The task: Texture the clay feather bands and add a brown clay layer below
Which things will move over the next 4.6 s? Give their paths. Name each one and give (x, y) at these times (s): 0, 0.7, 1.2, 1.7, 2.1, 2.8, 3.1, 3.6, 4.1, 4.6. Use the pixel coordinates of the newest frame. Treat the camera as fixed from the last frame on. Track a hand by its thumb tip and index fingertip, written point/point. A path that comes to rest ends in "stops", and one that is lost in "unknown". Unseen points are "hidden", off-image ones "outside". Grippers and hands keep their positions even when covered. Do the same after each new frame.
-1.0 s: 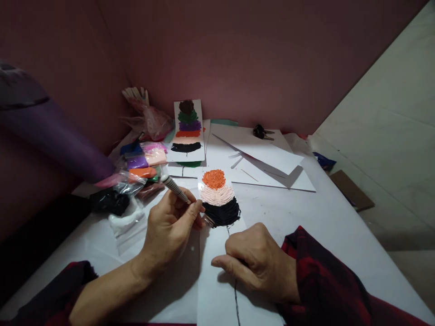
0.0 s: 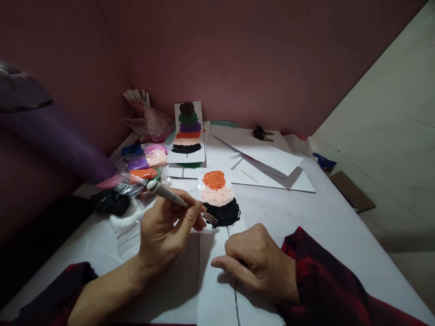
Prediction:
metal fork with striped white handle: (182, 203) (198, 204) (195, 202) (183, 198) (177, 198) (197, 201) (193, 200) (184, 197) (173, 195) (189, 201)
left hand: (200, 205)/(194, 204) (212, 204)/(205, 205) (209, 203)/(202, 206) (198, 197)/(189, 201) (194, 198)/(185, 198) (209, 201)/(202, 204) (204, 199)/(197, 201) (198, 196)/(189, 200) (191, 196)/(182, 195) (202, 200)/(195, 203)

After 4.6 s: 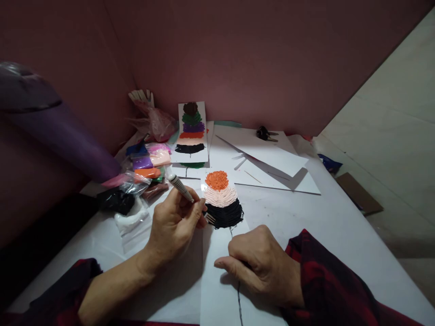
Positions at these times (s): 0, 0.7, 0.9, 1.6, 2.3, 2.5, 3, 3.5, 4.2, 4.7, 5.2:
metal fork with striped white handle: (193, 201) (187, 196) (183, 197) (189, 200) (188, 197) (187, 197) (188, 198) (186, 196) (185, 197) (186, 195) (180, 195)
left hand: (206, 200)/(198, 203) (200, 198)/(195, 202) (196, 199)/(190, 200) (204, 200)/(196, 203) (201, 200)/(194, 203) (199, 200)/(194, 204) (202, 199)/(194, 202) (200, 199)/(193, 199) (199, 199)/(192, 201) (197, 198)/(192, 198) (194, 198)/(190, 198)

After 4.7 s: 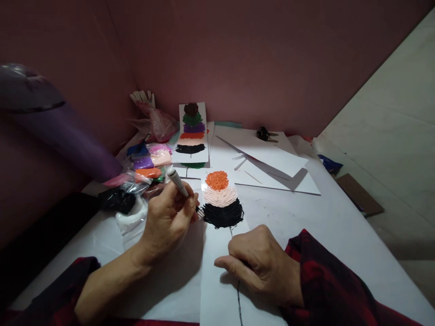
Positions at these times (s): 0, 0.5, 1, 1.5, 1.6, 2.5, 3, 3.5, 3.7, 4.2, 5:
left hand: (198, 198)/(193, 197) (194, 198)/(190, 197) (196, 196)/(193, 195) (192, 195)/(188, 193) (192, 195)/(188, 194) (196, 194)/(194, 192) (197, 194)/(195, 193) (201, 190)/(198, 192) stops

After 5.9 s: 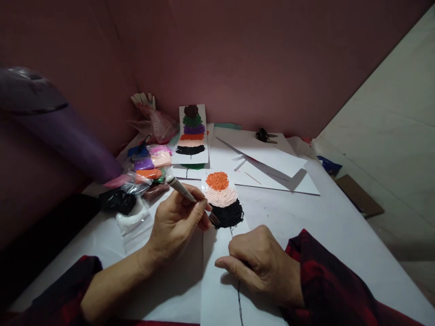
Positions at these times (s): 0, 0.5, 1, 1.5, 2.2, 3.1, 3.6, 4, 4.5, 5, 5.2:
metal fork with striped white handle: (194, 200) (194, 202) (197, 204) (200, 205) (196, 199) (191, 194) (191, 195) (182, 198) (188, 236) (236, 301) (299, 230)
left hand: (206, 201)/(203, 201) (205, 203)/(205, 198) (208, 206)/(206, 203) (210, 205)/(208, 202) (205, 200)/(203, 197) (199, 199)/(200, 197) (199, 200)/(201, 198) (193, 200)/(197, 200) (210, 228)/(215, 222) (248, 289)/(257, 272) (238, 261)/(248, 243)
right hand: (218, 258)/(242, 273) (218, 258)/(241, 273) (218, 259)/(241, 274) (218, 258)/(241, 273) (219, 259)/(241, 274) (219, 258)/(243, 273) (219, 259)/(243, 274) (219, 259)/(242, 274) (223, 259)/(236, 270) (237, 284)/(220, 261) (258, 221)/(244, 227)

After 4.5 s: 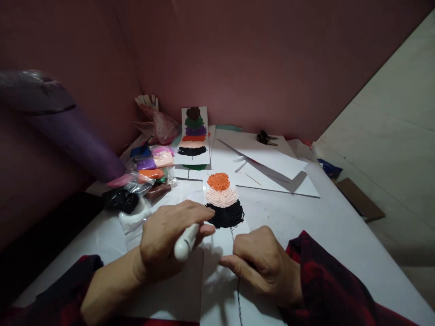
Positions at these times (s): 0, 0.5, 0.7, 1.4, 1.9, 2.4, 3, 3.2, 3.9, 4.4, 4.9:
metal fork with striped white handle: (190, 234) (236, 298) (298, 230) (276, 201) (278, 205) (267, 208) (271, 202) (272, 201) (273, 208) (271, 203) (274, 202)
left hand: (212, 227)/(217, 220) (248, 287)/(257, 270) (239, 259)/(249, 241) (235, 280)/(234, 288) (231, 281)/(231, 288) (226, 278)/(228, 289) stops
right hand: (224, 257)/(237, 269) (238, 281)/(221, 260) (258, 221)/(245, 227) (251, 205)/(251, 209) (253, 208)/(249, 208) (245, 213)/(240, 214) (249, 207)/(244, 209) (251, 206)/(246, 207) (250, 211)/(244, 213) (250, 208)/(245, 209) (255, 205)/(249, 207)

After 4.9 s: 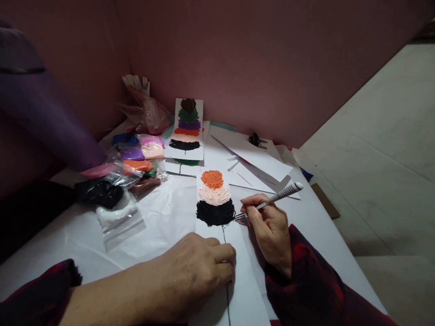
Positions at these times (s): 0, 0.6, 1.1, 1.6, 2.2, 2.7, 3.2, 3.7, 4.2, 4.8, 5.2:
right hand: (249, 204)/(243, 206) (246, 209)/(239, 210) (245, 206)/(239, 208) (249, 203)/(242, 204) (246, 207)/(240, 208) (245, 204)/(239, 206) (248, 204)/(241, 204) (252, 202)/(245, 202) (252, 201)/(248, 198) (247, 196)/(243, 194) (246, 198)/(242, 197)

